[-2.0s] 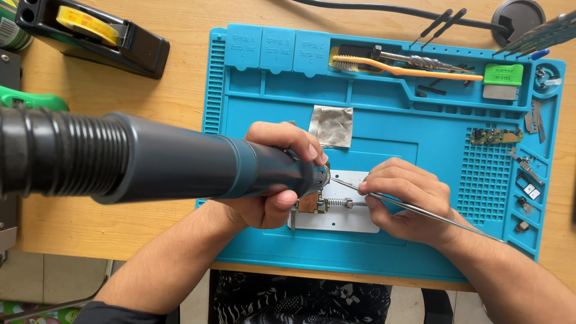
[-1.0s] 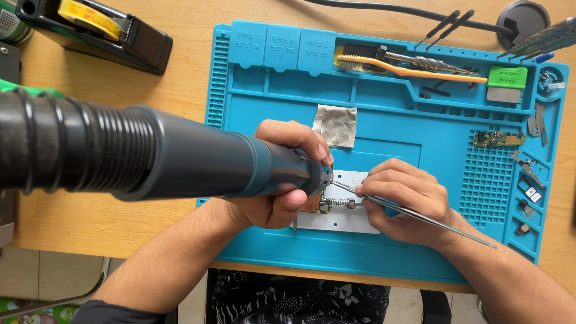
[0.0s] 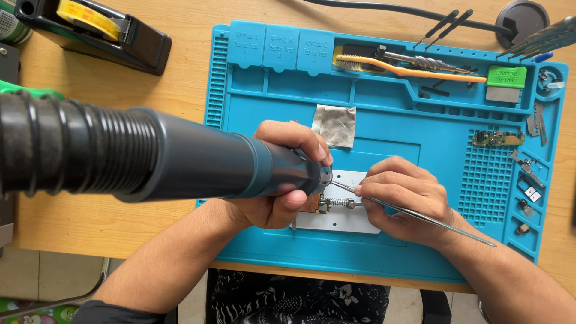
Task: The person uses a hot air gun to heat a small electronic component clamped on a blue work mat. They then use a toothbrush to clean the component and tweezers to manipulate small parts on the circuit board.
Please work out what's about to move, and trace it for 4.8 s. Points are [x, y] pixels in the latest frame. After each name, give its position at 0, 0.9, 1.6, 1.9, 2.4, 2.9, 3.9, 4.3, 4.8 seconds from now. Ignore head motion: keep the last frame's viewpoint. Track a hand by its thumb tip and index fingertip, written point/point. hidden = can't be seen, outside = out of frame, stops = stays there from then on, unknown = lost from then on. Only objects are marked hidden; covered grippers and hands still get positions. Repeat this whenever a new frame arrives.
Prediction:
dark grey hot air gun: [218, 164] [205, 168] [207, 153] [210, 164] [221, 166] [213, 164] [220, 174] [223, 184] [206, 176]
long metal tweezers: [411, 212] [413, 213] [413, 212] [413, 213] [413, 214] [413, 213] [414, 214] [412, 214] [433, 214]
left hand: [302, 193]/[312, 153] [298, 200]/[308, 154] [297, 193]/[309, 149] [301, 198]/[313, 155] [305, 199]/[316, 156] [303, 193]/[314, 150] [304, 198]/[309, 154] [305, 206]/[318, 163] [300, 202]/[306, 154]
right hand: [361, 194]/[358, 191] [361, 194]/[359, 191] [361, 193]/[360, 191] [361, 194]/[359, 191] [362, 193]/[358, 190] [361, 193]/[359, 191] [361, 193]/[360, 191] [361, 194]/[359, 191] [380, 188]/[378, 187]

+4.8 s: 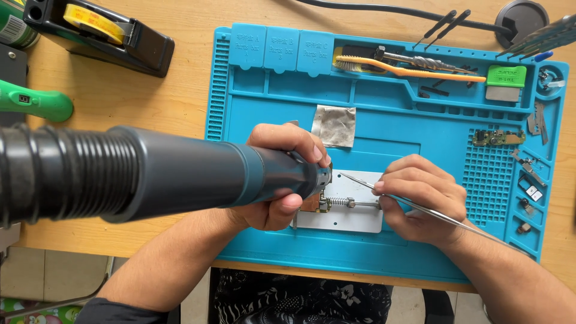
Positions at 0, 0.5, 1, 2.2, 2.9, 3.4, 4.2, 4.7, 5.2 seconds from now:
dark grey hot air gun: [207, 175] [217, 172] [219, 172] [214, 168] [203, 164] [207, 163] [214, 170] [214, 173] [219, 171]
long metal tweezers: [432, 212] [416, 211] [415, 212] [413, 210] [412, 209] [412, 212] [411, 213] [411, 225] [408, 223]
right hand: [379, 187]/[378, 187] [365, 192]/[363, 190] [363, 192]/[361, 191] [362, 190]/[361, 188] [362, 187]/[362, 186] [362, 192]/[360, 189] [360, 193]/[358, 190] [364, 200]/[359, 196] [359, 198]/[357, 196]

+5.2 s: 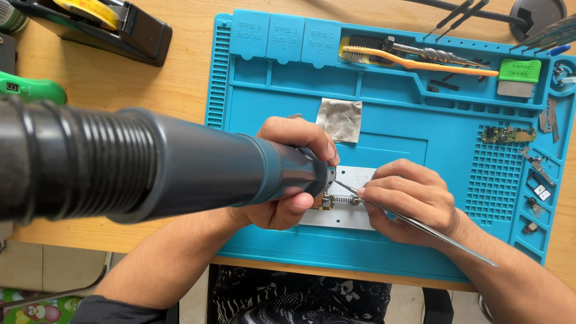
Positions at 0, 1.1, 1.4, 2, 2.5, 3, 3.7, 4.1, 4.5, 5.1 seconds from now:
dark grey hot air gun: [220, 168] [187, 176] [209, 169] [201, 164] [210, 166] [216, 168] [215, 167] [205, 161] [205, 170] [217, 177]

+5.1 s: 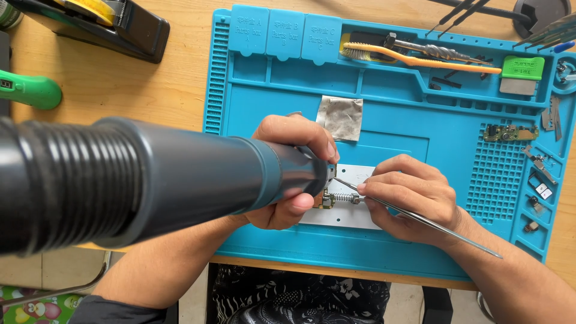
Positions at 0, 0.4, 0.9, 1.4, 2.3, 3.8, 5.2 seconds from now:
dark grey hot air gun: [216, 177] [216, 171] [207, 162] [199, 192] [196, 168] [211, 177] [198, 121]
long metal tweezers: [416, 216] [416, 216] [418, 217] [421, 216] [417, 208] [427, 205] [425, 194]
left hand: [310, 201]/[320, 150] [308, 198]/[317, 148] [306, 194]/[322, 149] [300, 206]/[314, 153] [281, 159]/[304, 140] [291, 158]/[311, 130] [296, 192]/[310, 136]
right hand: [365, 194]/[361, 189] [364, 193]/[361, 189] [367, 194]/[363, 189] [368, 193]/[364, 189] [366, 190]/[362, 186] [376, 186]/[372, 179] [365, 180]/[364, 181]

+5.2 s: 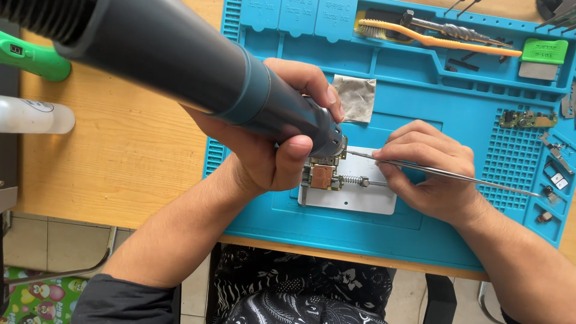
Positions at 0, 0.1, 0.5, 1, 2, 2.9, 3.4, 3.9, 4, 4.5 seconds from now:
dark grey hot air gun: [212, 72] [210, 72] [222, 79] [224, 77] [206, 81] [225, 84] [231, 82] [226, 84] [227, 84] [220, 96]
left hand: [312, 148]/[326, 100] [312, 150]/[323, 93] [312, 152]/[323, 94] [314, 152]/[328, 100] [314, 143]/[333, 100] [321, 145]/[340, 109] stops

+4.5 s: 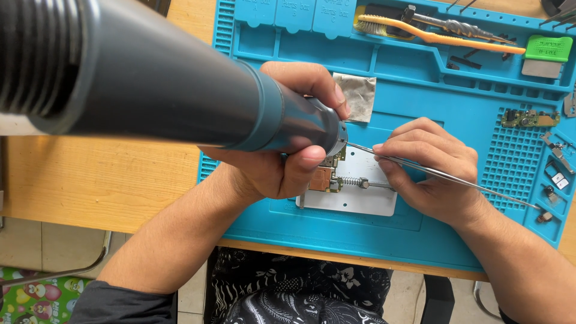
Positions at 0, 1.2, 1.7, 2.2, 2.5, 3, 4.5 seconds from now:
dark grey hot air gun: [214, 99] [237, 123] [240, 123] [206, 172] [238, 158] [246, 191] [231, 174]
long metal tweezers: [439, 175] [397, 176] [421, 147] [428, 152] [412, 133] [490, 147] [476, 171]
metal clamp holder with circuit board: [347, 181] [345, 182] [368, 149] [380, 146] [363, 133] [355, 131] [355, 131]
left hand: [327, 152]/[340, 113] [322, 162]/[340, 126] [329, 167]/[341, 129] [305, 191]/[321, 133] [310, 192]/[328, 139] [325, 219]/[346, 165] [339, 203]/[350, 156]
right hand: [378, 156]/[377, 152] [353, 193]/[384, 176] [377, 154]/[394, 140] [393, 143]/[393, 133] [384, 129]/[375, 119] [481, 143]/[472, 87] [416, 174]/[386, 171]

